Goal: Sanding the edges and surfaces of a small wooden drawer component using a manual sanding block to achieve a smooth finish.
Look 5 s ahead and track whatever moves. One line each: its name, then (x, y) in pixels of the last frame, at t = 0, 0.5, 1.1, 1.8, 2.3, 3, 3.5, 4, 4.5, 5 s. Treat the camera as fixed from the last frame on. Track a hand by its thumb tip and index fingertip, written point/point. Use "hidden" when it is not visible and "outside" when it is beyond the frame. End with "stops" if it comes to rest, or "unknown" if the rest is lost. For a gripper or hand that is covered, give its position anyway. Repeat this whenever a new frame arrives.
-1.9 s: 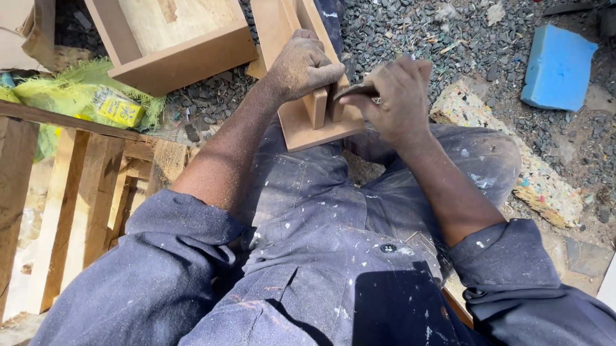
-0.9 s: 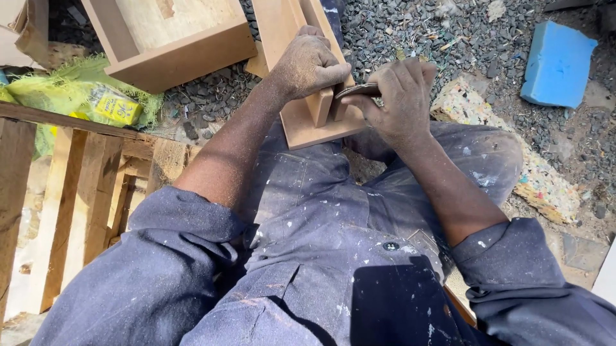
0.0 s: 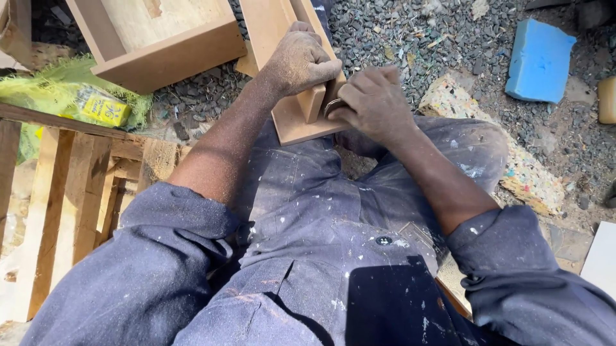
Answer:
dark folded sandpaper block: (337, 105) (360, 76) (336, 98) (358, 85) (340, 106) (362, 106) (402, 97) (403, 100) (403, 95) (369, 82)
left hand: (336, 65)/(320, 80) (335, 66)/(318, 77) (327, 68)/(313, 82) (336, 67)/(310, 85) (337, 72)/(319, 81) (370, 50)/(345, 76) (357, 76)/(349, 58) (375, 70)/(363, 56) (398, 43)/(367, 59) (375, 40)/(373, 41)
right hand: (328, 116)/(347, 102) (342, 90)/(372, 74) (324, 113)/(344, 99) (343, 87)/(361, 87) (331, 118)/(348, 105) (348, 103)/(365, 96) (395, 86)/(407, 90) (393, 98)/(406, 92) (402, 85)/(410, 87) (376, 79)/(378, 71)

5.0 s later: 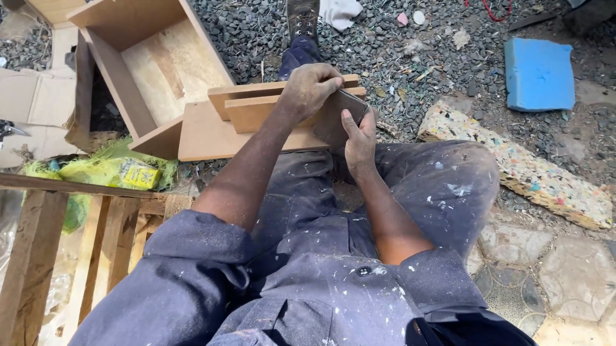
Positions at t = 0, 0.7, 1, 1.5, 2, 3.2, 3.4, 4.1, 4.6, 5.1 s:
wooden drawer component with two rails: (274, 115) (271, 123) (284, 172) (283, 172) (287, 171) (267, 159) (266, 158) (273, 152) (274, 153) (282, 152)
dark folded sandpaper block: (343, 117) (349, 114) (366, 122) (364, 128) (363, 127) (362, 116) (362, 116) (339, 120) (354, 115) (335, 127)
left hand: (336, 83)/(338, 83) (288, 112)/(270, 110) (321, 127)/(305, 134) (330, 98)/(334, 93) (313, 117)/(340, 107) (320, 140)/(305, 140) (318, 131)/(307, 141) (324, 129)/(320, 108) (325, 106)/(314, 137) (320, 103)/(315, 131)
right hand: (347, 114)/(349, 107) (356, 106)/(360, 105) (376, 110)/(377, 104) (374, 118)/(377, 110) (370, 111)/(381, 103) (363, 104)/(373, 103) (353, 107)/(374, 101) (328, 124)/(348, 109) (363, 96)/(367, 106) (325, 118)/(345, 118)

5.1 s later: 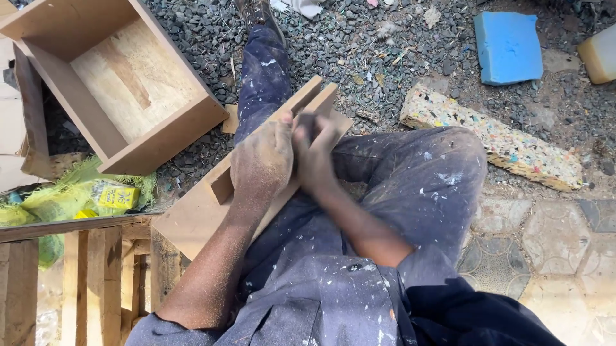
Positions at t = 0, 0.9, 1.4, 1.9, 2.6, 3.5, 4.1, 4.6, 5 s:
wooden drawer component with two rails: (252, 169) (250, 174) (249, 175) (255, 175) (242, 170) (267, 131) (261, 130) (272, 129) (273, 125)
dark folded sandpaper block: (308, 130) (353, 119) (376, 125) (376, 116) (373, 103) (419, 126) (349, 152) (351, 157) (353, 166)
left hand: (289, 111)/(286, 140) (309, 135)/(293, 143) (323, 141)/(304, 148) (300, 138)/(289, 149) (303, 143)/(295, 138) (304, 131)/(298, 126) (313, 144)/(306, 143) (329, 146)/(320, 143) (327, 147)/(317, 141)
right hand: (296, 122)/(316, 118) (336, 116)/(361, 102) (360, 129)/(369, 120) (370, 122)/(377, 104) (368, 113)/(371, 91) (412, 112)/(413, 106) (351, 170)/(343, 144) (353, 175)/(342, 148) (356, 183)/(346, 163)

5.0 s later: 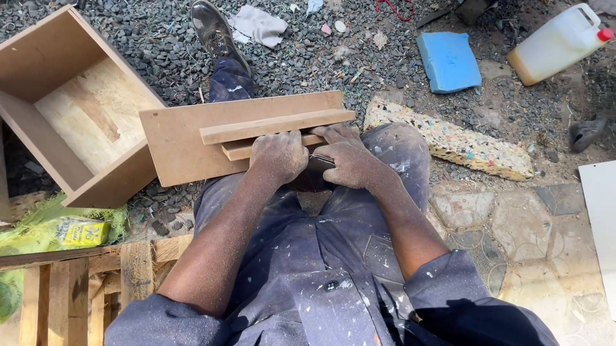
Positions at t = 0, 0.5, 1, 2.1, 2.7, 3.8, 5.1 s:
wooden drawer component with two rails: (248, 135) (251, 134) (250, 133) (227, 132) (219, 140) (229, 138) (226, 130)
dark folded sandpaper block: (322, 161) (319, 166) (421, 94) (367, 111) (333, 122) (323, 128) (316, 136)
left hand: (299, 149)/(290, 146) (289, 143)/(291, 146) (296, 142)/(291, 142) (278, 137)/(277, 140) (273, 142)/(274, 144) (291, 140)/(284, 140) (297, 130)/(287, 148)
right hand: (327, 176)/(317, 161) (330, 175)/(321, 160) (411, 113)/(403, 74) (363, 120)/(351, 100) (345, 138)/(331, 113) (329, 152)/(332, 115) (318, 153)/(305, 140)

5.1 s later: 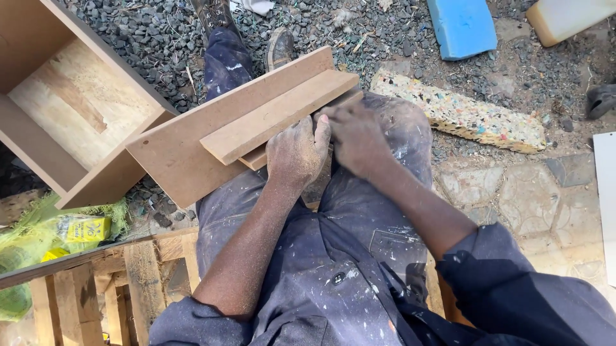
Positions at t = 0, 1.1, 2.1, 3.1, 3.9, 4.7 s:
wooden drawer component with two rails: (244, 125) (249, 130) (248, 139) (246, 146) (241, 145) (243, 139)
dark folded sandpaper block: (337, 120) hidden (330, 102) (327, 117) (384, 82) (382, 106)
left hand: (323, 120)/(310, 137) (325, 110)/(309, 132) (301, 92)/(295, 117) (293, 121)/(291, 113) (293, 119)/(291, 108) (298, 109)/(292, 103)
right hand: (341, 139)/(324, 125) (340, 136)/(318, 122) (327, 91)/(348, 74) (316, 104)/(332, 96) (388, 45)/(385, 40) (390, 73)/(388, 67)

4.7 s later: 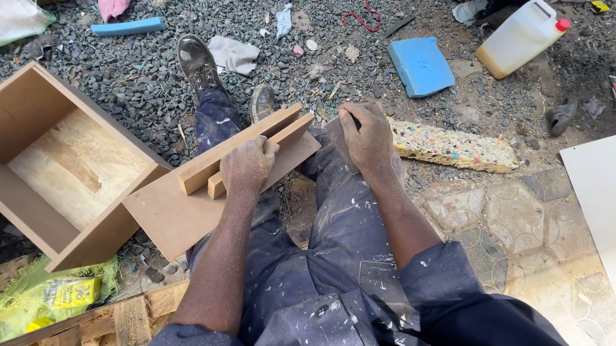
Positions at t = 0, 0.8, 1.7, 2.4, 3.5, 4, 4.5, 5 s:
dark folded sandpaper block: (341, 137) (342, 133) (370, 127) (314, 166) (317, 131) (320, 139) (337, 136) (334, 148)
left hand: (270, 147)/(266, 143) (272, 149)/(265, 145) (273, 151)/(265, 146) (272, 154)/(266, 144) (278, 152)/(272, 146) (272, 155)/(271, 155) (268, 157)/(264, 158) (267, 160)/(267, 161)
right hand: (342, 110)/(341, 105) (346, 107)/(343, 101) (373, 99)/(395, 77) (308, 145)/(317, 130) (308, 126)/(316, 119) (315, 144)/(320, 130) (332, 139)/(331, 137) (327, 132)/(339, 131)

